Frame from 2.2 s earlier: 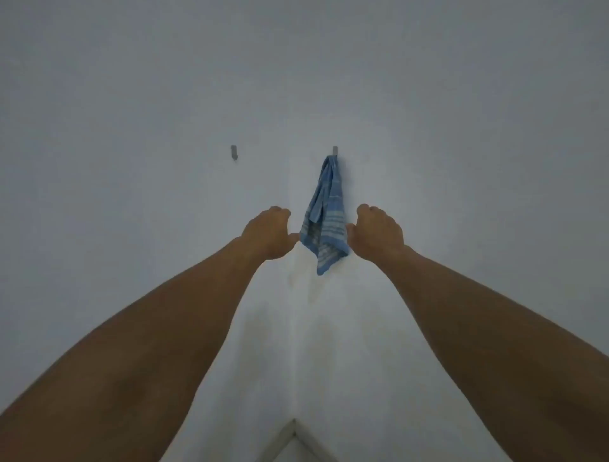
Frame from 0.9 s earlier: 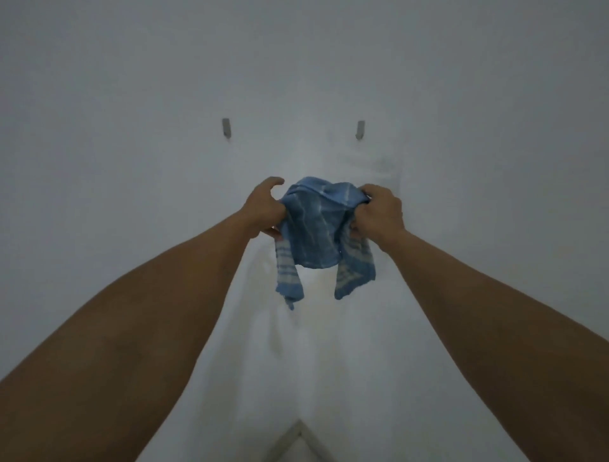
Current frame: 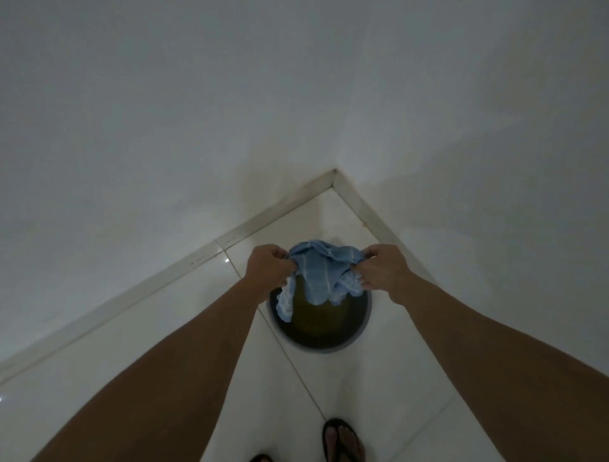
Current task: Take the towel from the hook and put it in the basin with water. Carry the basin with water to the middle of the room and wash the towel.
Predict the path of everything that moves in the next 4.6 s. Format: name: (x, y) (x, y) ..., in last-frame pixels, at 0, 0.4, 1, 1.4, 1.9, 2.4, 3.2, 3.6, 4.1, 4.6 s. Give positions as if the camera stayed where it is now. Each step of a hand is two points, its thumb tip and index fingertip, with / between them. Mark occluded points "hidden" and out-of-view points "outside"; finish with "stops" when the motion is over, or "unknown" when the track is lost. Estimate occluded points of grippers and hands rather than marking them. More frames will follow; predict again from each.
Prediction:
blue striped towel: (321, 270) (316, 301) (314, 302) (289, 313) (170, 359) outside outside outside outside outside
gray plastic basin: (320, 301) (320, 301) (315, 303) (287, 311) (146, 375) outside outside outside outside outside
left hand: (293, 268)/(288, 267) (288, 299)/(281, 286) (273, 309)/(269, 306) (241, 325)/(239, 323) (98, 408)/(98, 403) outside outside outside outside outside
right hand: (351, 271)/(354, 268) (352, 294)/(351, 288) (361, 295)/(368, 293) (340, 290)/(345, 291) (232, 303)/(237, 305) outside outside outside outside outside

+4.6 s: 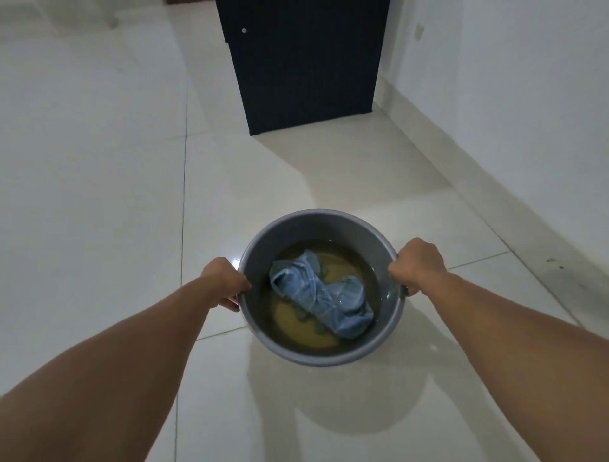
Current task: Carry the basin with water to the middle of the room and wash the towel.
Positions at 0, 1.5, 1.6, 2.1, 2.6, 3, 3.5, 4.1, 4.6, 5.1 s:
blue striped towel: (321, 294) (332, 249) (328, 248) (325, 224) (341, 236) (307, 268) (309, 264) (313, 253) (320, 259) (322, 256)
left hand: (249, 289)/(243, 286) (306, 236)/(307, 233) (305, 218)/(310, 216) (281, 218)/(285, 225) (325, 256)/(340, 252) (316, 253)/(319, 262) (323, 237)/(339, 270) (326, 240)/(338, 261) (345, 278)/(337, 275) (320, 268)/(316, 265)
right hand: (395, 269)/(399, 270) (356, 244)/(345, 229) (346, 259)/(345, 231) (310, 210)/(320, 202) (334, 221)/(355, 211) (347, 243)/(344, 247) (313, 217)/(306, 234) (325, 202)/(305, 227) (311, 208)/(315, 228) (317, 229)/(311, 240)

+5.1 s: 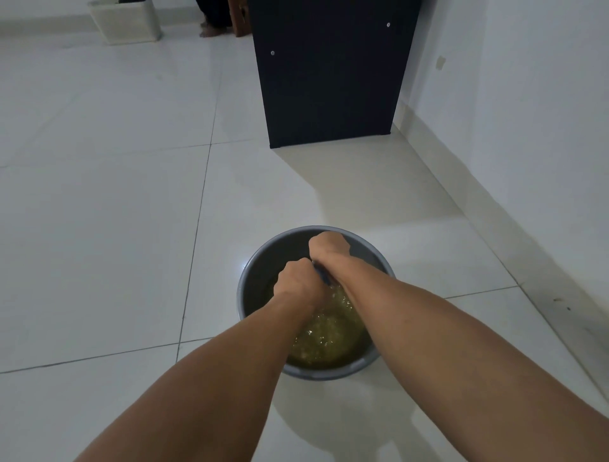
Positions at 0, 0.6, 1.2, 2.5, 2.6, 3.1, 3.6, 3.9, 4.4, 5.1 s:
blue striped towel: (322, 273) (303, 250) (328, 212) (384, 172) (388, 160) (381, 154) (346, 171) (329, 175) (335, 166) (339, 192)
left hand: (318, 284)/(315, 281) (327, 264)/(304, 261) (318, 193)/(311, 188) (365, 58)/(351, 70) (352, 59)/(343, 76) (263, 71)/(280, 79) (223, 43)/(221, 85) (217, 69)/(201, 88) (227, 107)/(223, 95) (233, 109)/(216, 99)
right hand: (320, 246)/(313, 256) (312, 224)/(308, 245) (374, 202)/(361, 200) (410, 69)/(406, 86) (419, 60)/(423, 75) (482, 28)/outside (434, 74)/outside (419, 52)/(482, 17) (419, 68)/(412, 69) (460, 76)/(433, 83)

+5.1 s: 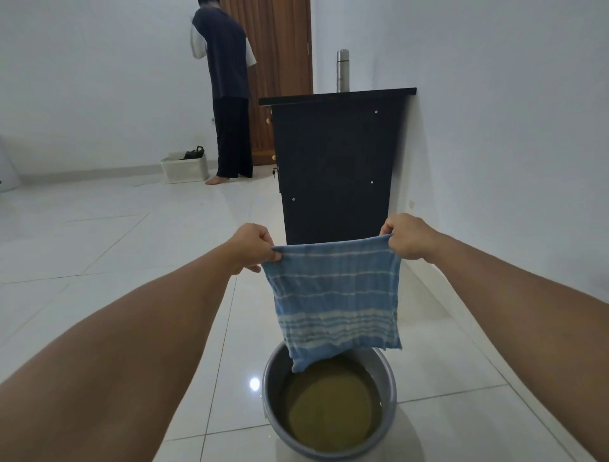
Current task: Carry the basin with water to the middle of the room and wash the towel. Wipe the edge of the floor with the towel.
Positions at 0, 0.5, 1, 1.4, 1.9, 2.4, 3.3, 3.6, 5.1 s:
blue striped towel: (336, 297) (339, 324) (328, 295) (367, 307) (451, 320) (484, 378) (484, 388) (485, 391) (489, 390)
left hand: (280, 254)/(273, 251) (326, 257)/(324, 263) (321, 253)/(327, 250) (335, 246)/(338, 248) (406, 325)/(407, 326) (447, 384)/(445, 379) (444, 410)/(424, 388) (447, 418)/(426, 402) (446, 416)/(422, 395)
right hand: (393, 239)/(382, 240) (345, 249)/(338, 260) (352, 252)/(348, 229) (363, 256)/(364, 251) (457, 289)/(457, 295) (503, 358)/(499, 352) (515, 408)/(511, 393) (489, 390)/(493, 385) (473, 383)/(476, 356)

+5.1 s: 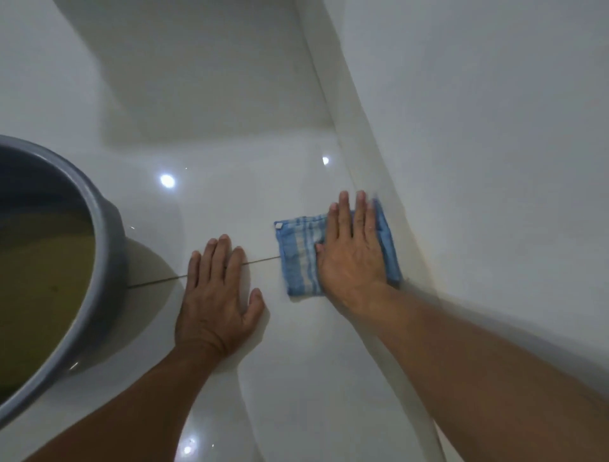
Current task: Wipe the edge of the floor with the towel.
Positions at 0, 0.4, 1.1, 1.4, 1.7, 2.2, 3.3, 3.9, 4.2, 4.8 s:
blue striped towel: (336, 251) (343, 252) (424, 432) (418, 428) (418, 425) outside outside outside outside outside
left hand: (254, 292)/(233, 257) (253, 292)/(234, 256) outside/(272, 400) outside/(283, 428) outside outside outside outside outside outside
right hand: (315, 241)/(336, 200) (318, 252)/(333, 211) (399, 425)/(427, 377) (393, 414)/(422, 370) (394, 419)/(423, 371) outside outside outside outside outside

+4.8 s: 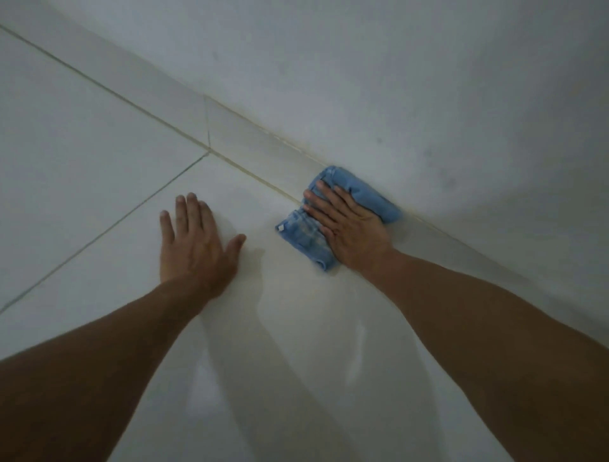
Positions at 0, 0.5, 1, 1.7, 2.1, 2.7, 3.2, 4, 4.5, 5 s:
blue striped towel: (335, 216) (494, 316) outside outside outside outside outside outside outside outside
left hand: (239, 232)/(196, 201) (437, 319)/(387, 276) (553, 393)/(495, 337) outside outside outside outside outside outside outside
right hand: (318, 224)/(304, 194) (481, 314)/(463, 286) (595, 378)/(573, 344) outside outside outside outside outside outside outside

